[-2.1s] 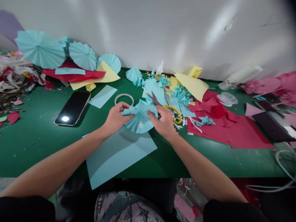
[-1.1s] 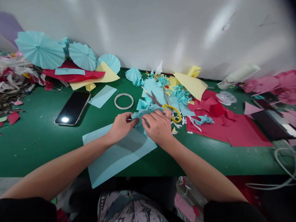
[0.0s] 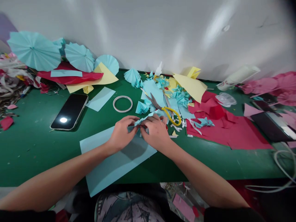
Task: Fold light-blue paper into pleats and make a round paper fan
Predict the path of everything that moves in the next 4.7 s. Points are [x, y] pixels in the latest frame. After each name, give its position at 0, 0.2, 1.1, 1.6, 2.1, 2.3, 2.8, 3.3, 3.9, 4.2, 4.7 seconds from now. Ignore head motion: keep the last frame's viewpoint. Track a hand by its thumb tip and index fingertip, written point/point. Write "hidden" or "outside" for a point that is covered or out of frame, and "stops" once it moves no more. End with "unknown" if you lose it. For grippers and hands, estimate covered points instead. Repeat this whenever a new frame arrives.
left hand: [137, 125]/[139, 127] [137, 126]/[138, 127] [137, 126]/[137, 129] [136, 124]/[139, 124] [136, 125]/[136, 121] [136, 126]/[136, 121] [136, 125]/[129, 118] stops

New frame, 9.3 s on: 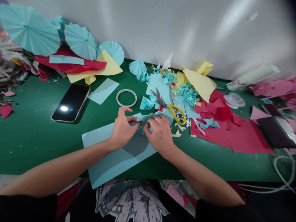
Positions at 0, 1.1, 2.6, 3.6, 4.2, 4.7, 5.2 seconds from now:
light-blue pleated paper fan: [146, 118] [146, 119] [145, 130] [144, 130] [143, 131] [143, 131] [143, 126]
left hand: [140, 123]/[131, 113] [135, 116]/[129, 107] [140, 124]/[140, 116] [140, 124]/[138, 114] [139, 123]/[137, 113] [139, 123]/[138, 114] [134, 118]/[132, 108]
right hand: [148, 122]/[147, 127] [178, 104]/[175, 110] [149, 121]/[148, 123] [147, 122]/[147, 125] [147, 121]/[146, 125] [147, 121]/[146, 125] [151, 119]/[148, 115]

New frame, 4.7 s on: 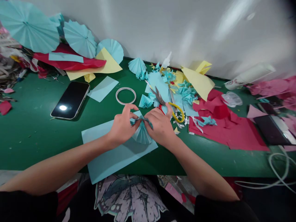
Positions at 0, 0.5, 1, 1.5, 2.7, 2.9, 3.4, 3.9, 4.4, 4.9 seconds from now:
light-blue pleated paper fan: [142, 128] [142, 123] [141, 128] [141, 130] [150, 117] [149, 118] [148, 120] stops
left hand: [139, 120]/[137, 111] [133, 115]/[131, 105] [139, 121]/[139, 116] [138, 124]/[139, 118] [149, 113]/[150, 107] [148, 113]/[150, 106] [149, 113]/[149, 104] [147, 113]/[148, 103] [146, 113]/[147, 101] [146, 113]/[147, 100]
right hand: [146, 118]/[145, 122] [149, 117]/[147, 113] [147, 117]/[143, 110] [146, 123]/[141, 112] [153, 112]/[153, 114] [151, 114]/[152, 115] [151, 116]/[151, 119] [150, 116]/[150, 120] stops

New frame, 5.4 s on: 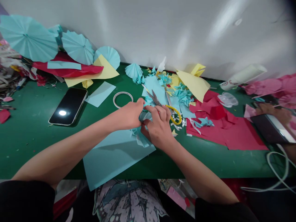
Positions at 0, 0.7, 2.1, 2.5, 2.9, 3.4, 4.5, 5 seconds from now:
left hand: [141, 122]/[144, 106] [138, 122]/[143, 106] [138, 124]/[144, 111] [139, 124]/[144, 110] [139, 123]/[142, 109] [139, 126]/[143, 111] [142, 115]/[139, 115] [144, 112]/[136, 116]
right hand: [144, 123]/[146, 125] [143, 122]/[145, 127] [141, 126]/[143, 128] [141, 126]/[143, 129] [141, 127]/[143, 128] [142, 125]/[144, 129] [150, 114]/[148, 116] [149, 114]/[148, 116]

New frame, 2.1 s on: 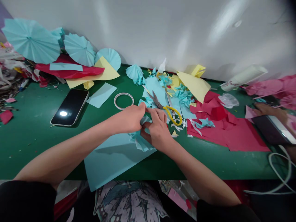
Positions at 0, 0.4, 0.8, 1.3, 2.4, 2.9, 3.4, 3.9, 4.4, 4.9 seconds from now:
light-blue pleated paper fan: [141, 133] [141, 132] [141, 132] [141, 132] [143, 127] [141, 127] [139, 129] [138, 129] [138, 130] [136, 133]
left hand: [139, 125]/[144, 112] [140, 125]/[144, 111] [139, 124]/[143, 110] [140, 127]/[143, 112] [142, 116]/[140, 116] [144, 113]/[137, 117] [144, 115]/[136, 118] [142, 115]/[136, 118] [142, 115]/[135, 117] [141, 118]/[133, 119]
right hand: [142, 127]/[143, 129] [142, 127]/[143, 130] [142, 127]/[144, 129] [142, 126]/[144, 130] [150, 115]/[149, 117] [149, 115]/[149, 117] [149, 117]/[146, 120] [148, 119]/[146, 121] [148, 120]/[146, 121] [146, 120]/[148, 124]

